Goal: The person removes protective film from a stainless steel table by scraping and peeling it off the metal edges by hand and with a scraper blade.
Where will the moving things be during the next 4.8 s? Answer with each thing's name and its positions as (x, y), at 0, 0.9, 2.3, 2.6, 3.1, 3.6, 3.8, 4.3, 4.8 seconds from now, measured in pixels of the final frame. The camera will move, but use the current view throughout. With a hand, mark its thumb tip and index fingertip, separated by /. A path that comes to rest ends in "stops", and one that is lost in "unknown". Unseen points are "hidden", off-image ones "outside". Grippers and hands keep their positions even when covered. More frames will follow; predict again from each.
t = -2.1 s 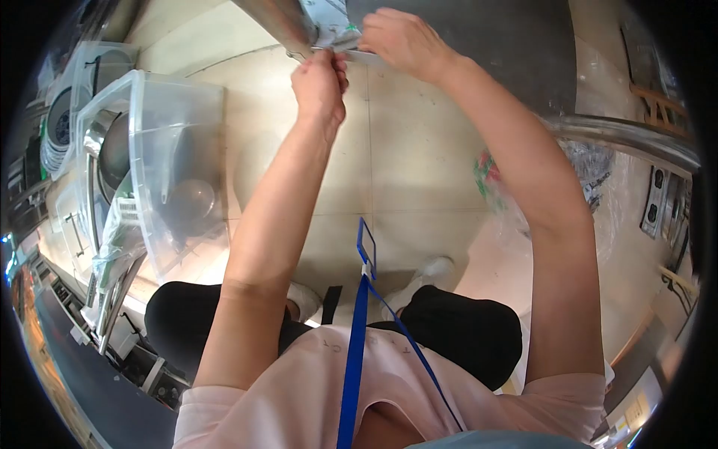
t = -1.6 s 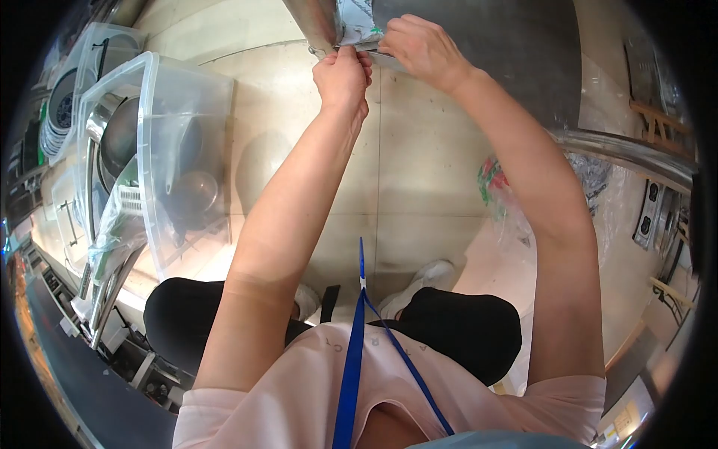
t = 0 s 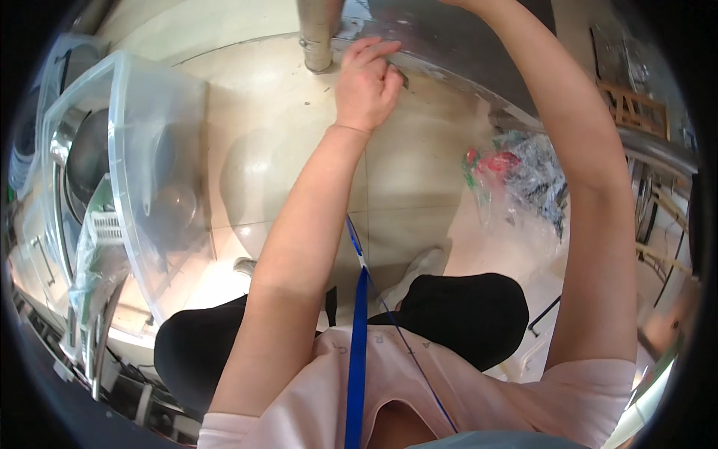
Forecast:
thin metal scraper blade: (395, 74) (405, 77) (369, 51) (370, 47) (369, 43) (367, 43) (368, 40) (368, 45) (369, 50)
left hand: (390, 67)/(383, 78) (398, 69)/(393, 78) (354, 43)/(369, 52) (355, 43)/(369, 52) (353, 40)/(368, 50) (352, 38)/(370, 50) (353, 38)/(367, 48) (353, 36)/(363, 45) (355, 42)/(361, 55)
right hand: outside (576, 211)/(575, 209) (392, 59)/(381, 43) (388, 56)/(389, 53) (386, 56)/(387, 54) (385, 55)/(389, 53) (385, 54)/(389, 52) (388, 49)/(390, 47) (410, 48)/(407, 68)

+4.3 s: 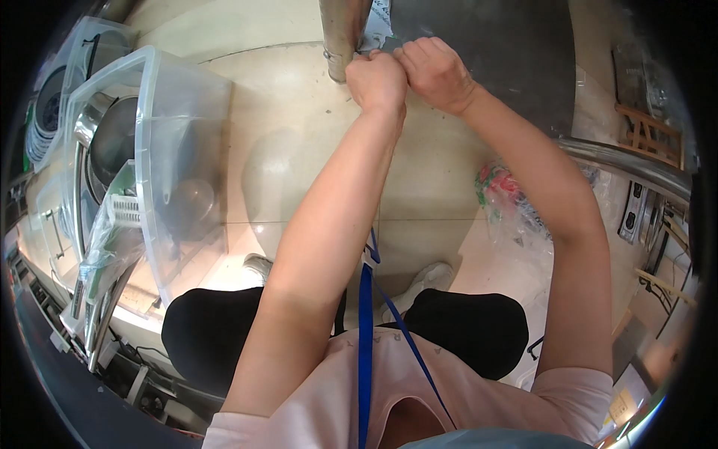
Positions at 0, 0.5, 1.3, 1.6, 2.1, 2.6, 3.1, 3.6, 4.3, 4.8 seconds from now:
thin metal scraper blade: (389, 61) (389, 67) (393, 72) (398, 70) (399, 71) (420, 62) (442, 54) (463, 47) hidden hidden
left hand: (374, 52)/(385, 61) (376, 57)/(382, 71) (376, 57)/(388, 67) (377, 55)/(386, 62) (376, 56)/(390, 70) (378, 56)/(394, 70) (379, 55)/(393, 66) (411, 67)/(411, 63) (413, 93)/(412, 67) (415, 93)/(410, 61)
right hand: (407, 66)/(409, 64) (428, 67)/(425, 86) (408, 68)/(408, 72) (409, 66)/(409, 70) (407, 67)/(407, 75) (411, 63)/(411, 69) (411, 63)/(409, 68) (480, 46)/(473, 54) (366, 39)/(374, 31) (371, 40)/(367, 34)

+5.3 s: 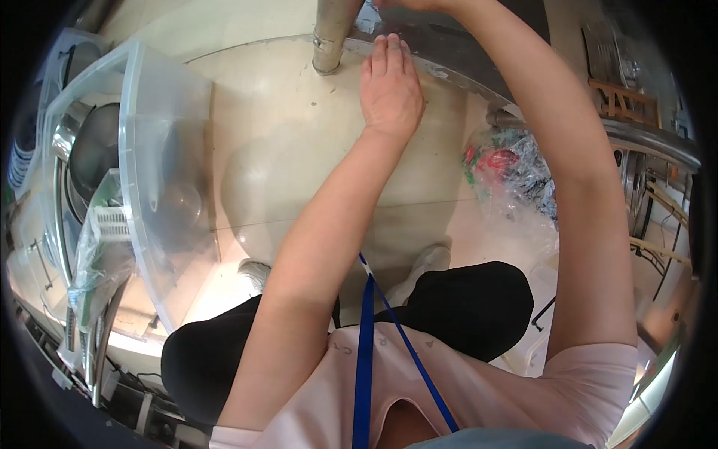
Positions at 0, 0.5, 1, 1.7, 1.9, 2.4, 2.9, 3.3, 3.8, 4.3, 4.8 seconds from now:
thin metal scraper blade: hidden hidden hidden hidden (370, 58) (377, 44) (390, 43) (391, 39) (392, 36) (372, 43) hidden
scrap of pale blue protective film: hidden (557, 134) (575, 193) hidden hidden hidden hidden hidden hidden hidden hidden
left hand: (406, 76)/(401, 43) (413, 77)/(414, 47) (413, 76)/(421, 50) (413, 72)/(414, 51) (382, 65)/(376, 69) (376, 52)/(368, 48) (373, 46)/(384, 40) (375, 43)/(384, 40) (377, 40)/(381, 36) (374, 42)/(374, 57) (366, 37)/(362, 35)
right hand: (382, 6)/(386, 8) (566, 133)/(559, 130) (583, 194)/(579, 191) (466, 40)/(473, 29) (430, 54)/(437, 36) (414, 53)/(410, 43) (414, 52)/(414, 50) (412, 48)/(416, 50) (410, 35)/(410, 36) (405, 44)/(406, 45) (403, 45)/(409, 48)

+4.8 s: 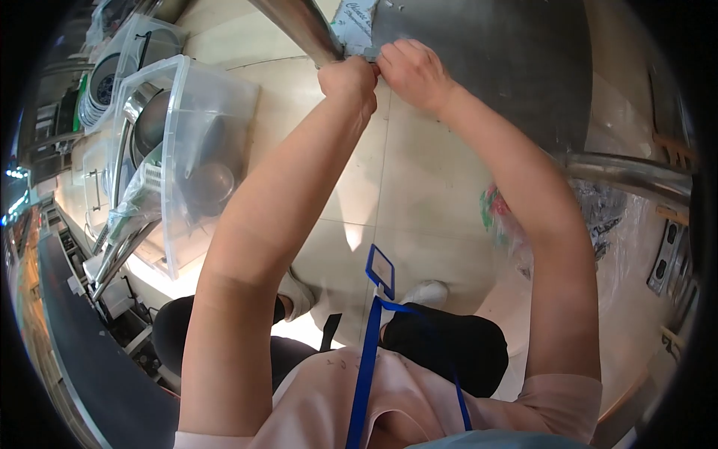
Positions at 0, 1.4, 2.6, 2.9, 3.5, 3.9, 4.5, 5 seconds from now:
thin metal scraper blade: hidden hidden hidden (332, 96) (362, 77) (357, 82) (355, 81) (357, 76)
left hand: (358, 61)/(357, 59) (356, 58)/(349, 64) (358, 68)/(363, 71) (315, 106)/(320, 108) (352, 79)/(361, 85) (345, 85)/(354, 89) (343, 83)/(352, 90) (346, 78)/(356, 85)
right hand: (387, 68)/(393, 71) (386, 62)/(393, 69) (380, 59)/(380, 53) (363, 51)/(365, 40) (346, 42)/(357, 41) (354, 41)/(362, 42) (359, 40)/(360, 40) (354, 42)/(358, 37)

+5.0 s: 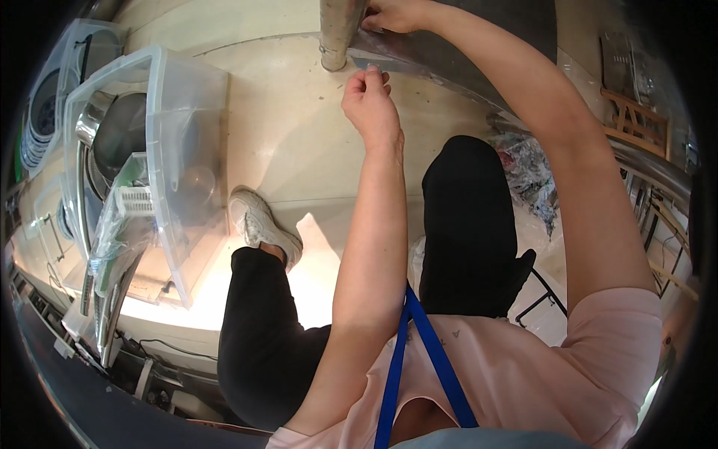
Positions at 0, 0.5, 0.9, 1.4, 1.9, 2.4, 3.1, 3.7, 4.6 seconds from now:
thin metal scraper blade: (380, 65) (380, 53) (375, 50) (383, 40) (390, 31) (398, 21) (392, 22) (391, 25) (382, 30)
left hand: (370, 67)/(378, 73) (382, 46)/(384, 46) (382, 43)/(387, 47) (392, 41)/(385, 47) (389, 26)/(380, 39) (413, 69)/(408, 61) (354, 53)/(318, 38) (347, 58)/(319, 38) (344, 54)/(321, 38)
right hand: (363, 28)/(363, 22) (415, 51)/(406, 38) (413, 54)/(406, 47) (412, 50)/(407, 41) (414, 44)/(408, 32) (420, 21)/(414, 14) (397, 30)/(399, 15) (396, 33)/(398, 18) (379, 42)/(389, 25)

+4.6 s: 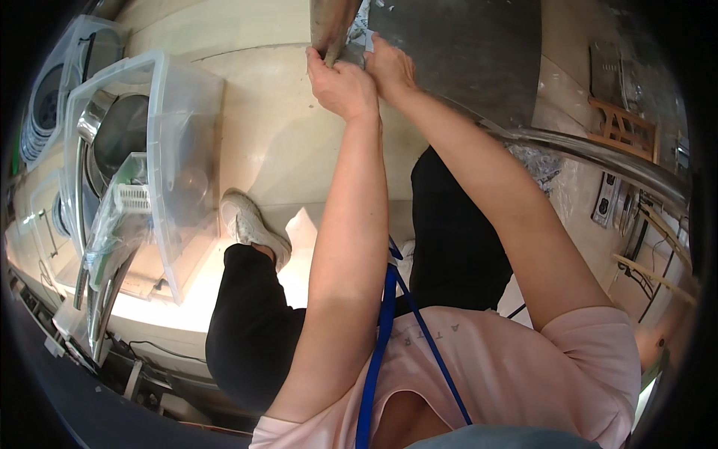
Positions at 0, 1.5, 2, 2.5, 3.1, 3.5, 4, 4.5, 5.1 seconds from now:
scrap of pale blue protective film: (358, 27) hidden (366, 22) (366, 15) (363, 23) (361, 28) (361, 27) (367, 6) (383, 23)
left hand: (331, 66)/(312, 51) (327, 67)/(312, 50) (338, 54)/(311, 47) (349, 46)/(310, 40) (350, 46)/(313, 43) (349, 46)/(315, 45) (347, 47)/(315, 45) (347, 47)/(315, 45) (327, 65)/(311, 40)
right hand: (365, 54)/(376, 38) outside/(372, 2) (368, 5)/(377, 13) outside/(380, 5) (359, 8)/(380, 11) (368, 19)/(368, 20) (364, 23)/(365, 21) (366, 5)/(373, 2) (386, 31)/(388, 28)

